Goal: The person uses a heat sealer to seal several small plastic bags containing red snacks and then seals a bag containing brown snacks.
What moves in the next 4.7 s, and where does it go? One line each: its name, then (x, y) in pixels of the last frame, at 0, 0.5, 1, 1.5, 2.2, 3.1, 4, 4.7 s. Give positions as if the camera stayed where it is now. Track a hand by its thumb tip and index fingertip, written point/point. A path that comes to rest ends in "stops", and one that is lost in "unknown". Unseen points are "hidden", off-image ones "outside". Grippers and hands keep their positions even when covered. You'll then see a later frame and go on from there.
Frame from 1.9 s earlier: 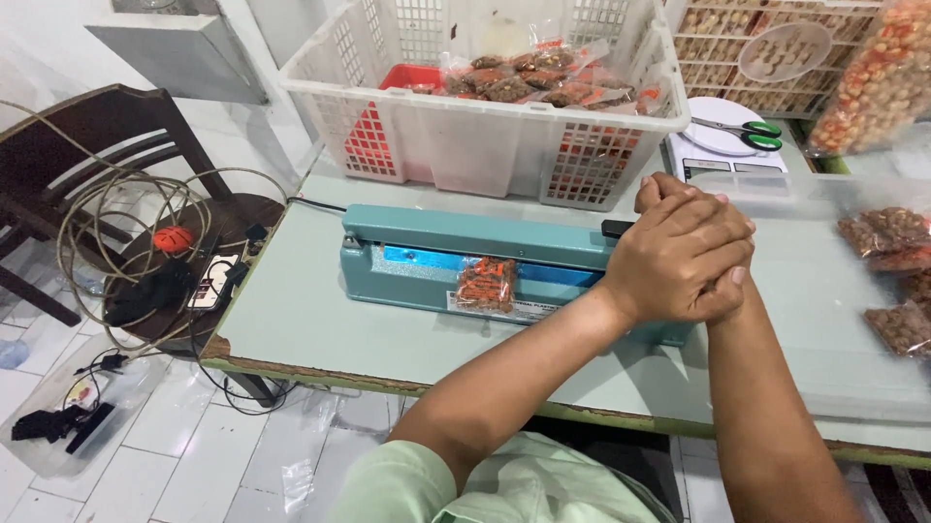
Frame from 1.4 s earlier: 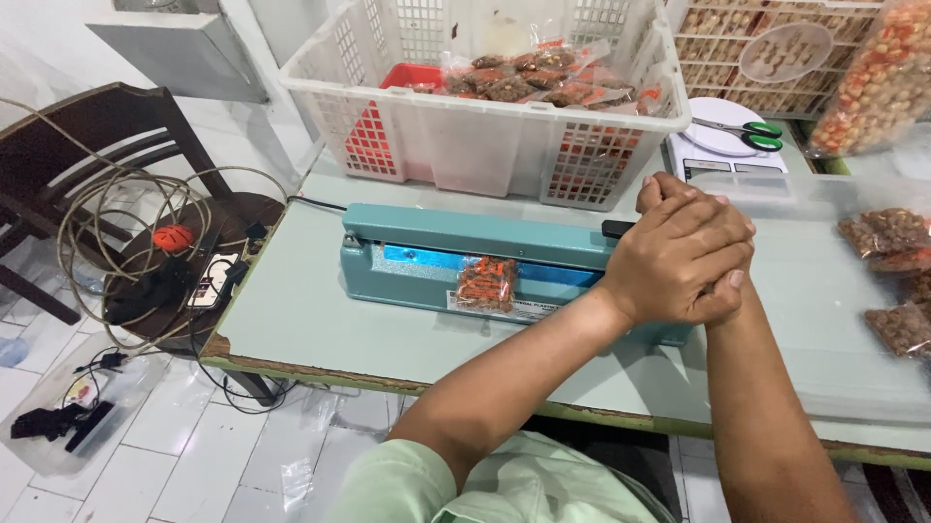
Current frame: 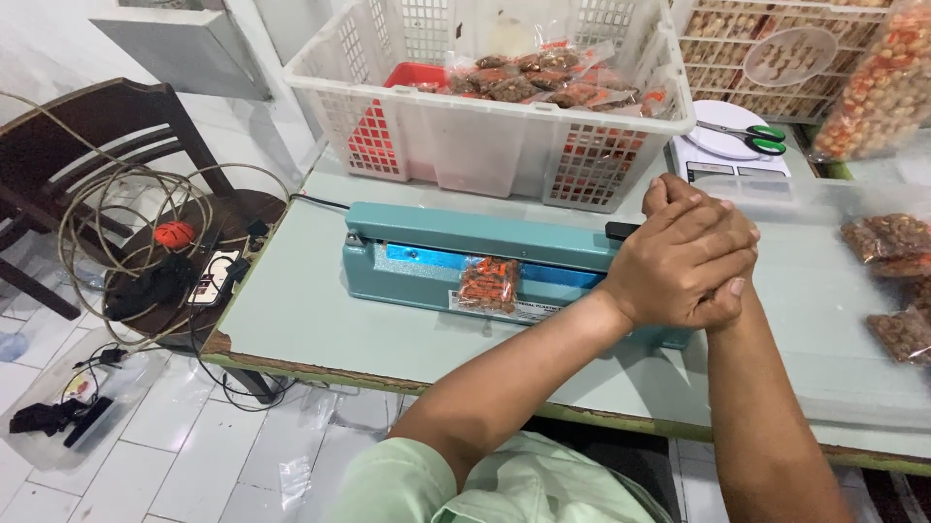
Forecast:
teal heat sealer arm with black handle: (534, 240) (534, 239) (534, 239) (537, 240) (540, 248) (554, 233) (581, 204) (581, 204)
small clear bag of brown snacks with red print: (489, 285) (489, 285) (489, 285) (489, 285) (489, 285) (497, 282) (566, 317) (561, 362)
left hand: (747, 281)/(755, 261) (746, 283)/(756, 263) (750, 283)/(756, 264) (751, 284)/(757, 266) (587, 352)/(591, 330) (507, 320)/(516, 305) (556, 378)/(572, 369) (552, 339)/(552, 341)
right hand: (684, 284)/(689, 299) (689, 286)/(695, 303) (692, 288)/(698, 307) (658, 208)/(667, 237) (678, 194)/(675, 231) (680, 137)/(684, 167) (583, 329)/(559, 325) (570, 339)/(566, 335)

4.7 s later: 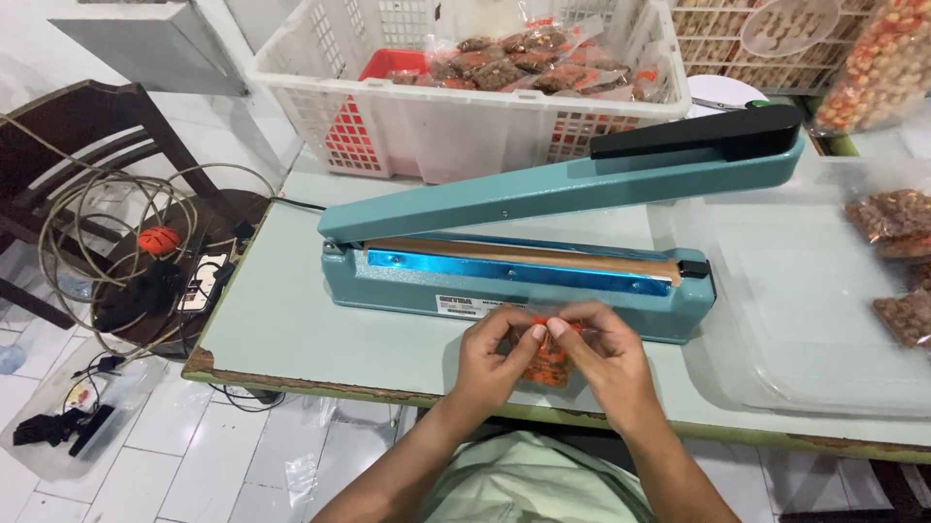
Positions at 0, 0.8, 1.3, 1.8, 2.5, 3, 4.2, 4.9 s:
small clear bag of brown snacks with red print: (548, 353) (517, 327) (546, 330) (550, 344) (568, 330) (563, 335) (549, 348) (541, 348)
left hand: (539, 330)/(540, 331) (493, 309)/(503, 315) (515, 329)/(505, 305) (540, 329)/(541, 315) (548, 339)/(536, 344) (548, 344)/(530, 361) (542, 338)/(546, 338) (543, 337)/(552, 331)
right hand: (557, 328)/(554, 324) (569, 342)/(576, 335) (560, 345)/(550, 320) (545, 355)/(537, 319) (548, 354)/(541, 363) (562, 362)/(548, 372) (559, 357)/(534, 343) (554, 361)/(535, 338)

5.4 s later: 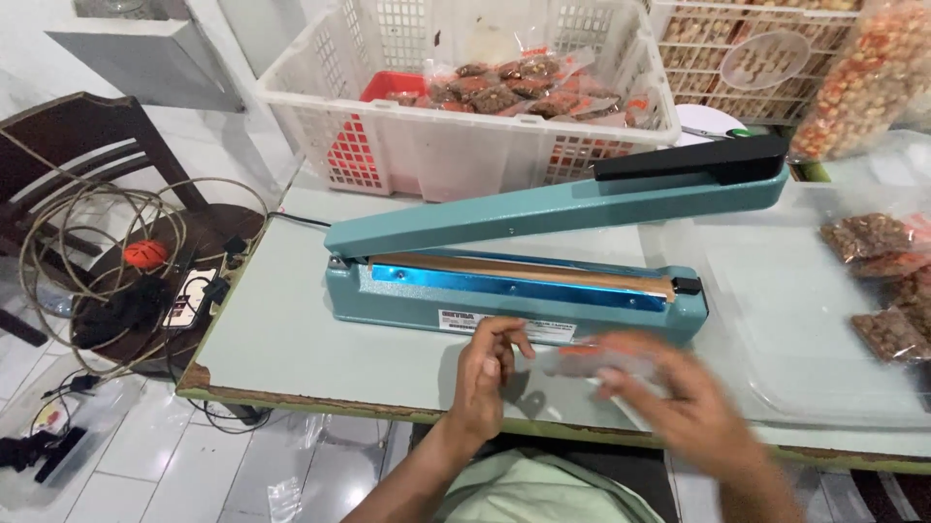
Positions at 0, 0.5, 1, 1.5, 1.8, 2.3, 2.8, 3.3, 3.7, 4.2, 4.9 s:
small clear bag of brown snacks with red print: (599, 362) outside hidden hidden hidden hidden hidden hidden hidden hidden hidden
small clear bag of brown snacks with red print: (887, 334) (887, 334) (887, 334) (887, 334) (890, 332) (831, 301) (569, 374) (540, 355) (538, 350) (532, 353) (533, 361)
left hand: (490, 361)/(525, 327) (480, 363)/(528, 334) (505, 356)/(543, 333) (520, 353)/(552, 336) (518, 350)/(548, 336) (532, 349)/(558, 338) (539, 354)/(549, 346) (523, 322)/(529, 326) (538, 376)/(522, 366) (531, 379)/(524, 367) (530, 381)/(528, 377)
right hand: (616, 383)/(592, 364) outside outside outside (858, 327)/(896, 329) (827, 323)/(823, 298) (575, 381)/(559, 346) (539, 387)/(527, 365) (530, 380)/(526, 352) (533, 374)/(527, 373) (534, 374)/(522, 376)

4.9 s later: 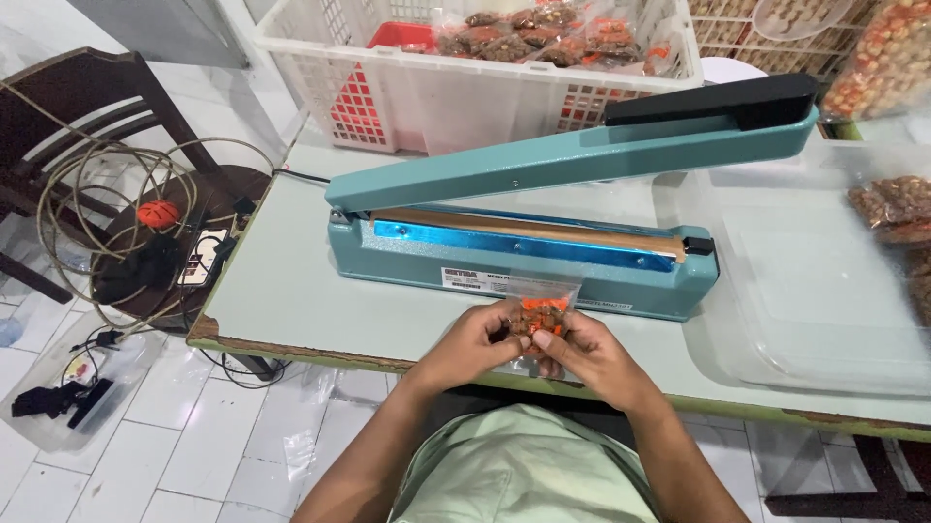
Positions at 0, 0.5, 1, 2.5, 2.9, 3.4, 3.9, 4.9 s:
small clear bag of brown snacks with red print: (540, 323) (539, 322) (544, 318) (533, 316) (532, 309) (521, 305) (517, 297) (531, 291)
left hand: (535, 341)/(534, 338) (524, 322)/(530, 339) (533, 315)/(535, 330) (520, 307)/(530, 304) (529, 318)/(537, 313) (520, 294)/(535, 304) (515, 284)/(533, 301) (525, 282)/(537, 296)
right hand: (540, 336)/(528, 337) (543, 334)/(527, 313) (557, 320)/(537, 297) (531, 334)/(521, 329) (533, 332)/(517, 330) (532, 319)/(507, 330) (537, 304)/(514, 340) (514, 325)/(503, 336)

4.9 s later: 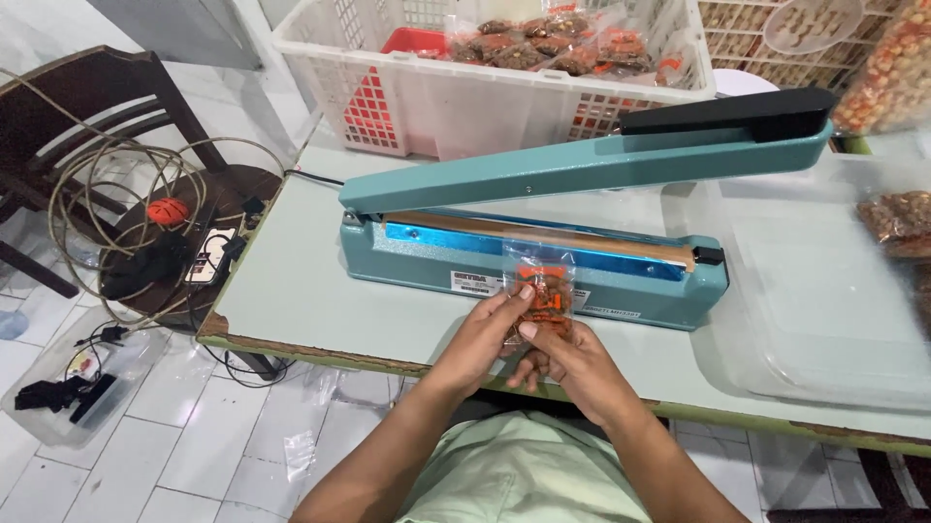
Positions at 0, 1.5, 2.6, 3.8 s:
small clear bag of brown snacks with red print: (540, 296) (525, 301) (496, 264) (498, 256)
left hand: (535, 287)/(546, 302) (525, 282)/(537, 296) (488, 278)/(498, 279) (484, 271)/(510, 265)
right hand: (522, 330)/(511, 341) (572, 309)/(565, 328) (508, 252)/(490, 228) (523, 221)/(520, 207)

